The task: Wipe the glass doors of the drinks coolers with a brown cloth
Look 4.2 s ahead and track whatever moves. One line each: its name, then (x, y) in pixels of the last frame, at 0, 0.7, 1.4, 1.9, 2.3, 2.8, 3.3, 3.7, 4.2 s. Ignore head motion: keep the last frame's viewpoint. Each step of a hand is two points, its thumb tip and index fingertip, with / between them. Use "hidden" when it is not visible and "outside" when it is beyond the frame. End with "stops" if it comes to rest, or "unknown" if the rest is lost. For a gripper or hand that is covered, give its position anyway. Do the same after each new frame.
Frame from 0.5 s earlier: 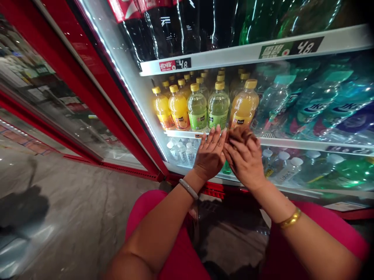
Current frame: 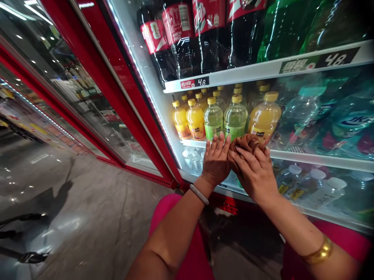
brown cloth: (245, 146) (255, 150) (213, 153) (199, 149) (183, 146) (173, 141) (166, 134) (174, 104) (196, 91)
left hand: (229, 156)/(228, 137) (221, 159)/(221, 140) (202, 157)/(197, 139) (193, 155)/(185, 138) (182, 151)/(169, 138) (167, 144)/(161, 130) (162, 136)/(155, 121) (169, 117)/(161, 98) (188, 113)/(177, 90)
right hand: (239, 165)/(232, 153) (240, 165)/(241, 151) (212, 166)/(202, 159) (200, 161)/(189, 153) (187, 158)/(177, 153) (175, 154)/(169, 150) (170, 148)/(164, 144) (177, 123)/(171, 115) (195, 116)/(184, 105)

